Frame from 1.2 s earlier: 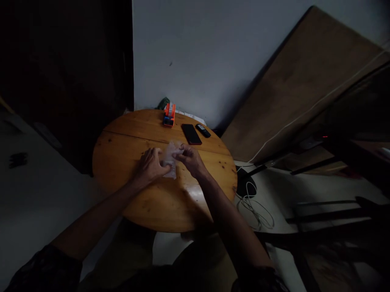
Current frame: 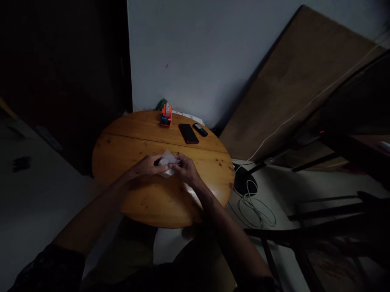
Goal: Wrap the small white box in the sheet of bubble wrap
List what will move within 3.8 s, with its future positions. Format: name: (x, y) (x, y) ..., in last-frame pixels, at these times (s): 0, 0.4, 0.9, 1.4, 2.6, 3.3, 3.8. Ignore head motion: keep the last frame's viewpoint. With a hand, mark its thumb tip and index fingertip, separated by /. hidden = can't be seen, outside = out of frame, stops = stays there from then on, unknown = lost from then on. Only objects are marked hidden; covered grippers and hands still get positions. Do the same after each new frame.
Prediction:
left hand: (167, 168)/(168, 163) (167, 166)/(167, 150) (168, 164)/(165, 146) (168, 166)/(167, 144) (168, 162)/(166, 149) (165, 161)/(165, 151) (163, 159)/(164, 150)
right hand: (169, 165)/(171, 162) (170, 157)/(171, 158) (170, 161)/(171, 153) (174, 151)/(175, 157) (172, 156)/(170, 157) (168, 161)/(164, 163) (167, 167)/(164, 162)

